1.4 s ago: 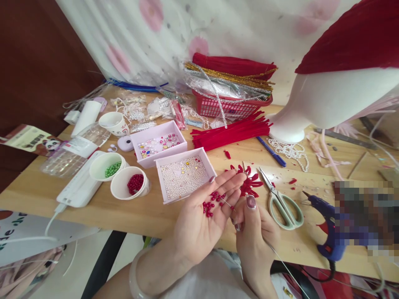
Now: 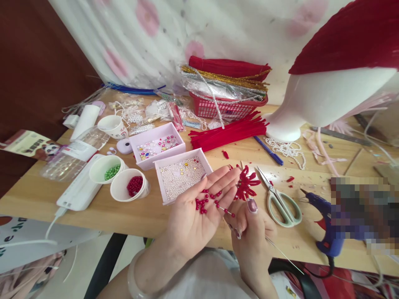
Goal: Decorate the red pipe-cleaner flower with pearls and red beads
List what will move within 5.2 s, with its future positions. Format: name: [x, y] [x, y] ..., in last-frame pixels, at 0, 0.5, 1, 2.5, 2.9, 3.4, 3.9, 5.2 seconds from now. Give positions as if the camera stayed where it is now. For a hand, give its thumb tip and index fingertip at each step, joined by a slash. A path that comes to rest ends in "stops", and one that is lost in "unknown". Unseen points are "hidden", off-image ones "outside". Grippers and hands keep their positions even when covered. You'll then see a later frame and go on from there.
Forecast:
thin beading wire: [265, 238] [263, 239] [260, 238] [265, 236] [260, 232] [256, 225] [247, 216] [248, 219]
left hand: [209, 176]/[226, 168] [212, 178]/[229, 168] [211, 178]/[228, 169] [216, 182]/[234, 180] [214, 182]/[233, 178] [212, 181]/[226, 175] [219, 176]/[220, 181] [250, 217]/[253, 214]
right hand: [249, 200]/[237, 232] [243, 202]/[233, 233] [241, 201]/[231, 233] [227, 196]/[226, 226] [221, 189]/[225, 220] [233, 190]/[227, 216] [249, 184]/[251, 215] unknown

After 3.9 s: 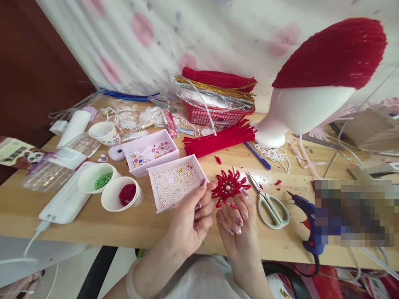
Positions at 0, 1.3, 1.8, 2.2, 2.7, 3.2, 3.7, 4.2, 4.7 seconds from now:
thin beading wire: [238, 220] [239, 223] [241, 220] [235, 214] [231, 214] [230, 211] [228, 202] [226, 206] [226, 208]
left hand: [211, 183]/[212, 188] [241, 222]/[243, 218] [220, 197]/[222, 203] [221, 201]/[221, 190] [211, 190]/[214, 188] [201, 182]/[211, 180] [191, 174]/[201, 169] [199, 178]/[208, 178] [198, 175]/[208, 177]

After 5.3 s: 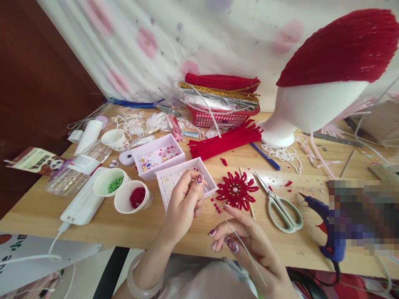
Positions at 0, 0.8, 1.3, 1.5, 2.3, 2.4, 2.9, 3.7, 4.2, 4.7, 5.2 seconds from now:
handful of red beads: hidden hidden [200, 212] [201, 208] [205, 218] [205, 218] [203, 218] [205, 218] [204, 220] [206, 221] [208, 224]
thin beading wire: [229, 225] [228, 213] [231, 227] [221, 228] [217, 219] [216, 219] [215, 218] stops
left hand: [202, 174]/[203, 189] [226, 203]/[226, 219] [203, 185]/[213, 184] [198, 182]/[215, 177] [202, 186]/[226, 186] [203, 186]/[226, 186] [203, 187]/[225, 188] [203, 190]/[221, 188] [205, 190]/[225, 191] [209, 191]/[227, 193] [212, 194]/[230, 193]
right hand: [234, 240]/[229, 209] [228, 213]/[222, 219] [231, 228]/[228, 227] [225, 230]/[222, 235] [224, 225]/[217, 223] [224, 224]/[217, 222] [223, 222]/[217, 220] [223, 219]/[216, 219] [221, 219]/[214, 217] [222, 221]/[216, 224] [223, 219]/[220, 224]

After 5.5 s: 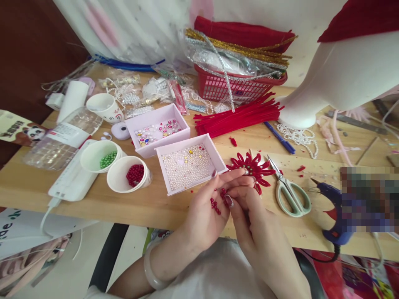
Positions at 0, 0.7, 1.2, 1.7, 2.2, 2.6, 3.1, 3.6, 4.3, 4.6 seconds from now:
handful of red beads: [216, 204] [216, 197] [213, 194] [214, 202] [216, 205] [215, 201] [212, 196] [209, 193] [209, 195] [211, 196]
thin beading wire: [227, 198] [240, 197] [232, 205] [221, 198] [222, 198] [220, 194] [229, 195] [230, 198] [228, 205] [224, 206]
left hand: [218, 171]/[244, 171] [214, 165]/[238, 162] [208, 160]/[238, 157] [218, 167]/[247, 166] [224, 171]/[246, 168] [215, 164]/[243, 165] [206, 161]/[239, 160] [201, 158]/[234, 155] [205, 160]/[235, 156] [209, 162]/[237, 159]
right hand: [233, 201]/[227, 199] [241, 203]/[234, 193] [241, 210]/[227, 205] [232, 207]/[214, 195] [233, 206]/[215, 193] [228, 200]/[212, 186] [233, 202]/[224, 191] [235, 208]/[226, 194] [234, 211]/[218, 200] [233, 209]/[213, 198]

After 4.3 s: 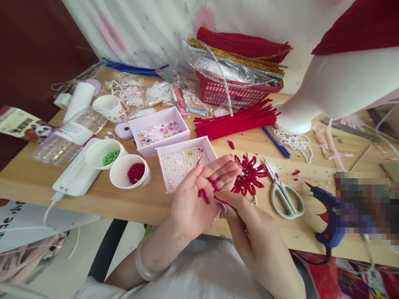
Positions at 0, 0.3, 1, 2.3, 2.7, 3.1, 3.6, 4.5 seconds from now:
handful of red beads: [205, 193] [207, 194] [207, 196] [204, 202] [204, 206] hidden hidden [211, 209]
thin beading wire: [222, 203] [218, 203] [215, 201] [223, 194] [225, 192] [225, 186] [223, 182] [236, 198]
left hand: [203, 160]/[229, 157] [206, 162]/[231, 160] [209, 165]/[234, 165] [225, 179]/[224, 169] [225, 178]/[230, 180] [224, 175]/[228, 178] [224, 170]/[227, 174] [233, 181]/[235, 182]
right hand: [228, 209]/[213, 198] [227, 207]/[209, 196] [226, 208]/[206, 196] [227, 199]/[225, 186] [230, 197]/[232, 196] [229, 192]/[233, 196] [228, 191]/[231, 193] [239, 203]/[246, 202]

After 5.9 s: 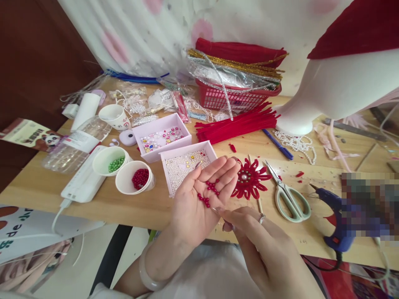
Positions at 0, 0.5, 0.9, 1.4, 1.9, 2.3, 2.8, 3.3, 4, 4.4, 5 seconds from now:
handful of red beads: [207, 195] [206, 196] [207, 196] [209, 197] [208, 198] [209, 198] [207, 198] [209, 200] [211, 201] [214, 200] [213, 195]
thin beading wire: [215, 210] [213, 211] [212, 210] [214, 211] [214, 212] [216, 212] [215, 211] [212, 210] hidden hidden [224, 205]
left hand: [202, 164]/[223, 159] [204, 166]/[224, 162] [207, 168]/[224, 164] [207, 169]/[226, 165] [207, 170]/[226, 168] [207, 170]/[225, 167] [205, 171]/[220, 172] [211, 173]/[228, 177] [215, 175]/[229, 180] [221, 177]/[238, 182] [218, 172]/[232, 174]
right hand: [239, 228]/[215, 216] [237, 228]/[211, 217] [240, 229]/[212, 217] [243, 232]/[215, 222] [241, 229]/[215, 217] [239, 226]/[215, 216] [238, 226]/[217, 219] [234, 224]/[212, 213] [242, 227]/[212, 206] [245, 223]/[219, 211] [235, 211]/[218, 199]

